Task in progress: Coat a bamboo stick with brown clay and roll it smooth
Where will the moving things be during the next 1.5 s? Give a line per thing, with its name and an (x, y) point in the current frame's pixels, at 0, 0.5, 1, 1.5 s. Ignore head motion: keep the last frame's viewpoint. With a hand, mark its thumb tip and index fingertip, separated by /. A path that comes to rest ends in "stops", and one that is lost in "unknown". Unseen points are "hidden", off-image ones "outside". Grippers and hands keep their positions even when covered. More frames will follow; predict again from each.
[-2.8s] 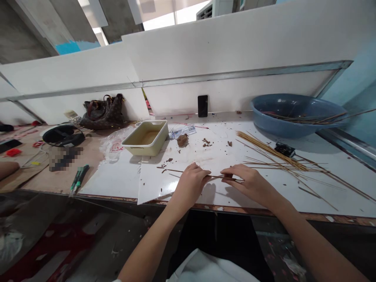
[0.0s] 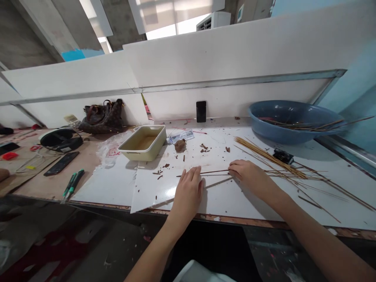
left hand: (201, 180)/(203, 167) (208, 190)/(206, 174) (203, 186)/(201, 173) (204, 188)/(200, 176)
right hand: (233, 169)/(229, 173) (206, 188)/(206, 170) (205, 189)/(208, 171) (207, 194)/(209, 175)

